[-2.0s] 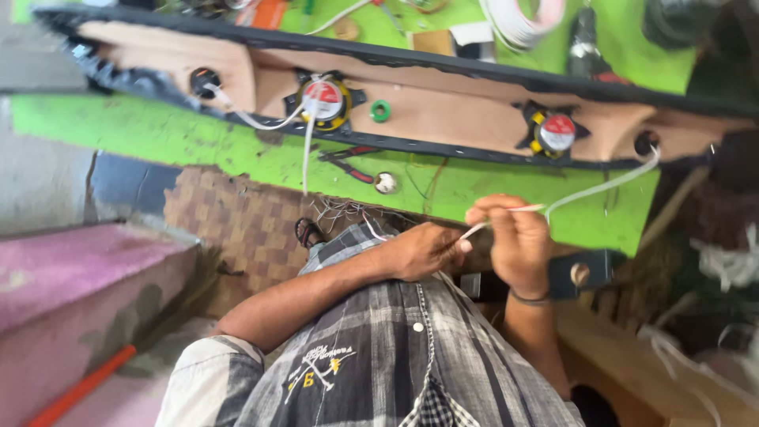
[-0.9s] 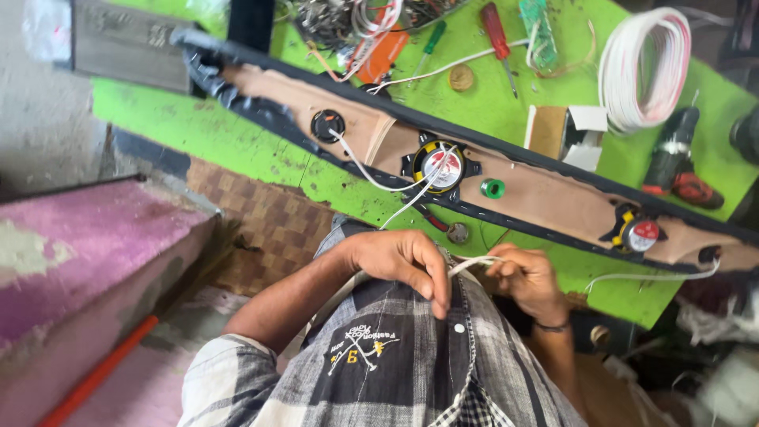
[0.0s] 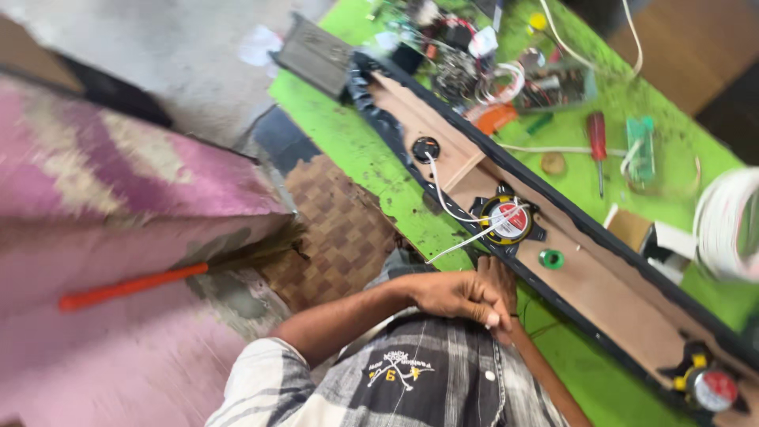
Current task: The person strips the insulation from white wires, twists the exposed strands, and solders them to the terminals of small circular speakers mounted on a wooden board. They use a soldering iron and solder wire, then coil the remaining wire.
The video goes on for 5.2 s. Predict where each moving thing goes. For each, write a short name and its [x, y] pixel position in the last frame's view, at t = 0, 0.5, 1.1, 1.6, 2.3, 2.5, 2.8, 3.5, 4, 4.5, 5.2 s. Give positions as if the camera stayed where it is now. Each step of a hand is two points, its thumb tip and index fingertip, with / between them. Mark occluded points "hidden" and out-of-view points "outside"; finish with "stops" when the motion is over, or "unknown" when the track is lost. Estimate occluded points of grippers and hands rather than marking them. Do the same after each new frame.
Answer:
red and black wire cutters: [485, 266] [484, 262] outside [614, 424] outside outside [601, 425] [593, 418] [593, 419] [586, 417] outside
loose length of white twin wire: hidden hidden [571, 405] [615, 398] [604, 396] [597, 394] [600, 395] [593, 390] [586, 391] [577, 392] [603, 412]
left hand: [493, 323]/[505, 331] [541, 387]/[553, 385] [566, 381]/[577, 386] [618, 392]/[630, 386] [610, 390]/[624, 385] [603, 388]/[616, 386] [602, 388]/[619, 391] [591, 379]/[604, 382] [587, 387]/[600, 388] [577, 383]/[592, 384] [598, 398]/[592, 390]
right hand: [472, 269]/[479, 260] [483, 264]/[472, 244] outside [583, 423]/[591, 404] outside/[579, 396] [570, 421]/[570, 402] [569, 426]/[565, 403] [565, 423]/[562, 387] [565, 422]/[556, 395] [562, 423]/[552, 392] [584, 413]/[579, 420]

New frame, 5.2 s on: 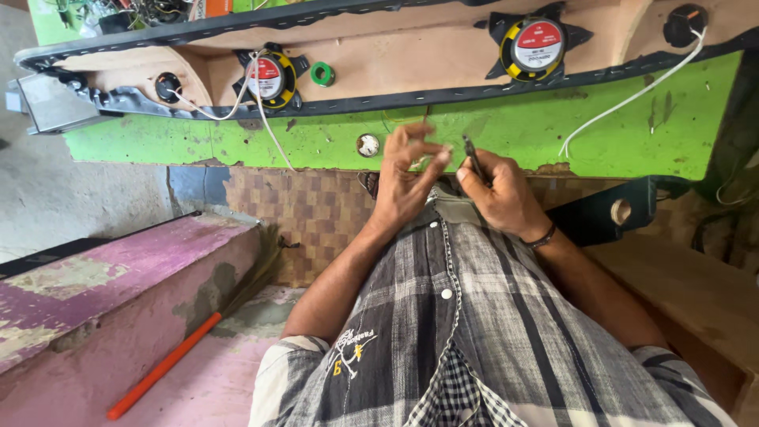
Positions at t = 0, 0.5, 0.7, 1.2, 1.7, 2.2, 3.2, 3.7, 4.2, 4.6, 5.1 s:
red and black wire cutters: [474, 160] [555, 155] [563, 168] [564, 184] [555, 189] [550, 188] [556, 176] [551, 174] [547, 176] [519, 193] [458, 194]
loose length of white twin wire: [480, 158] [500, 155] [521, 160] [530, 187] [530, 193] [529, 195] [521, 153] [509, 159] [508, 162] [481, 177] [425, 181]
left hand: [442, 152]/[442, 149] [495, 161]/[496, 154] [516, 164]/[515, 163] [530, 178]/[527, 180] [531, 181]/[526, 184] [527, 181]/[519, 184] [526, 160]/[525, 157] [524, 162]/[522, 162] [523, 164]/[521, 165] [493, 182]/[493, 186] [432, 186]/[427, 191]
right hand: [459, 173]/[464, 182] [526, 162]/[523, 166] [537, 173]/[539, 149] [536, 189]/[533, 151] [540, 195]/[530, 176] [542, 194]/[542, 198] [538, 185]/[533, 171] [535, 183]/[530, 180] [538, 188]/[538, 188] [509, 216]/[498, 216] [463, 224]/[452, 220]

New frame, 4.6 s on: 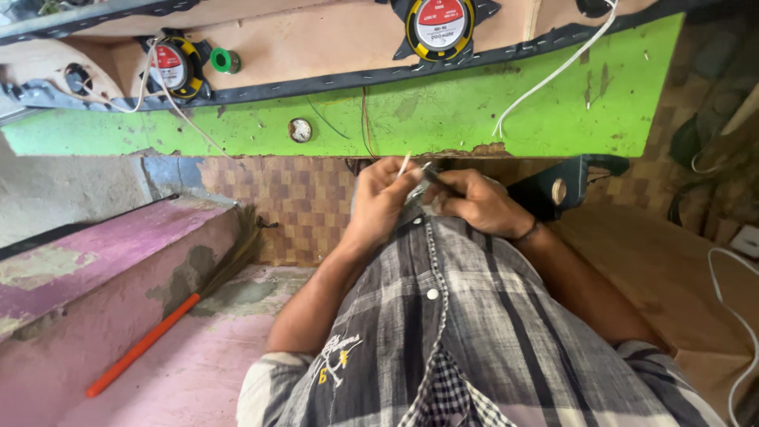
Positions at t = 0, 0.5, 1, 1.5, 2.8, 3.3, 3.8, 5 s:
red and black wire cutters: [438, 183] [386, 183] [454, 221] [424, 105] stops
loose length of white twin wire: [406, 166] [348, 172] [316, 211] [339, 144] [474, 100] [480, 106] [398, 156] [399, 149]
white tweeter lead wire: [557, 71] [557, 71] [557, 71] [557, 71] [579, 55] [578, 57] [583, 57] [589, 57]
left hand: [418, 170]/[419, 175] [355, 177]/[351, 182] [311, 221]/[309, 216] [345, 152]/[342, 159] [480, 95]/[489, 93] [483, 110]/[489, 105] [499, 126]/[506, 125] [507, 137]/[509, 123]
right hand: [436, 205]/[427, 204] [391, 213]/[381, 209] [430, 209]/[435, 210] [426, 118]/[433, 94] [512, 125]/[512, 114] [544, 111]/[556, 110] [533, 117]/[541, 107] [508, 133]/[515, 122]

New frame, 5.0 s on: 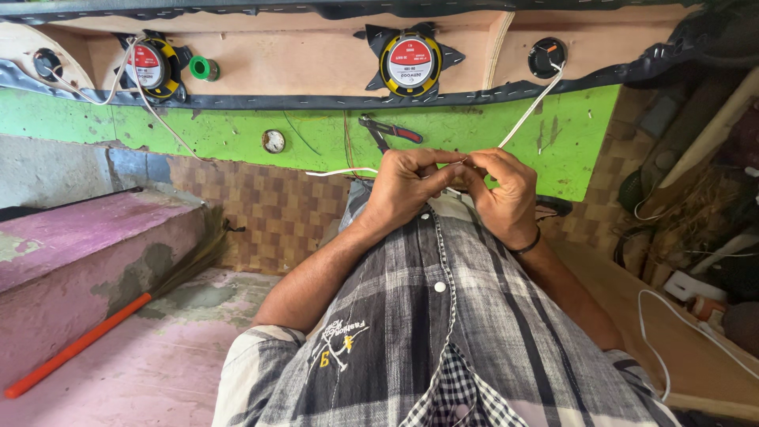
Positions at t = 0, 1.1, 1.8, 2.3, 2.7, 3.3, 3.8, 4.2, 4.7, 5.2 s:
white tweeter lead wire: [530, 109] [519, 130] [513, 126] [514, 126] [506, 117] [507, 115] [506, 114] [521, 108] [516, 115] [536, 99]
left hand: [458, 171]/[461, 158] [466, 198]/[459, 176] [464, 201]/[469, 187] [467, 195]/[471, 182] [457, 194]/[469, 178] [457, 191]/[465, 176] [459, 187]/[464, 173] [451, 189]/[466, 178] [448, 135]/[445, 135] [453, 149]/[457, 144]
right hand: [459, 167]/[465, 158] [476, 193]/[482, 191] [479, 192]/[487, 191] [483, 194]/[476, 186] [480, 181]/[486, 179] [468, 182]/[475, 175] [472, 181]/[480, 183] [473, 180]/[474, 147] [492, 143]/[494, 141] [464, 145]/[454, 129]

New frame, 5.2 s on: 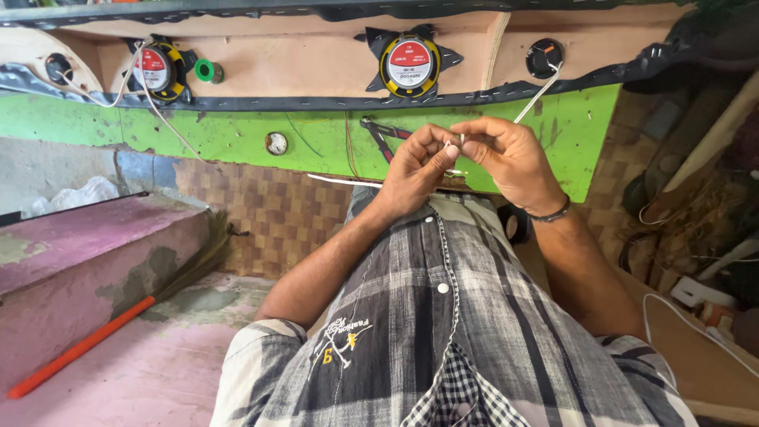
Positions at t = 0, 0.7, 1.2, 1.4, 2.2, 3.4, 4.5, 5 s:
white tweeter lead wire: [534, 100] [544, 103] [517, 114] [511, 111] [511, 103] [520, 111] [504, 106] [503, 113]
left hand: [452, 150]/[455, 145] [453, 145]/[448, 149] [449, 141]/[445, 147] [439, 131]/[436, 133] [461, 146]/[453, 142] [469, 198]/[479, 158] [459, 178]/[468, 162] [461, 174]/[464, 166]
right hand: [462, 145]/[452, 130] [472, 162]/[468, 153] [467, 167]/[475, 164] [462, 170]/[466, 163] [462, 167]/[470, 161] [480, 186]/[479, 187] [481, 169]/[486, 165] [478, 175]/[486, 160]

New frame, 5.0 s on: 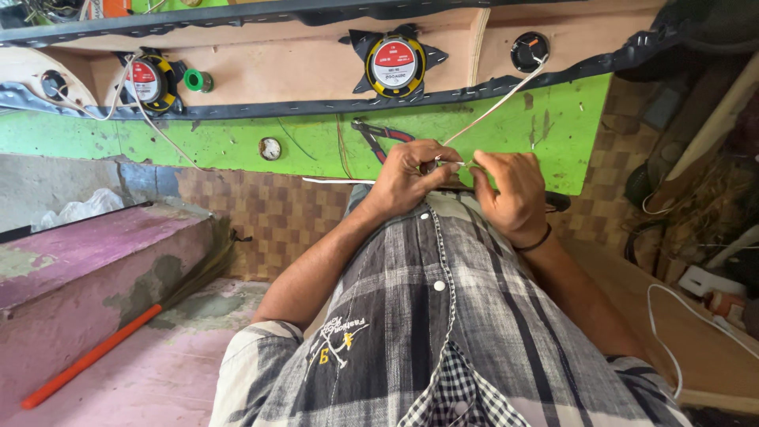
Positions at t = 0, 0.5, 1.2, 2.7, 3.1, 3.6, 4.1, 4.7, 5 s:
red and black wire cutters: [376, 135] [376, 135] [376, 135] [376, 135] [376, 135] [376, 135] [376, 135] [380, 130] [462, 172]
loose length of white twin wire: [357, 181] [350, 177] [360, 169] [357, 176] [362, 170] [325, 170] [488, 108] [481, 121] [463, 143]
white tweeter lead wire: [495, 107] [495, 100] [502, 92] [499, 102] [519, 92] [529, 81] [504, 71] [515, 89] [507, 92]
left hand: [455, 170]/[458, 162] [462, 167]/[466, 152] [474, 164]/[479, 148] [468, 167]/[470, 154] [489, 153]/[492, 137] [508, 144]/[511, 138] [486, 115]/[503, 102] [477, 112]/[482, 110] [465, 131]/[473, 125]
right hand: [472, 170]/[479, 155] [480, 162]/[479, 157] [490, 161]/[498, 160] [487, 158]/[489, 154] [519, 139]/[515, 153] [519, 132]/[524, 130] [529, 127]/[537, 123] [386, 152]/[393, 129] [442, 180]/[452, 164]

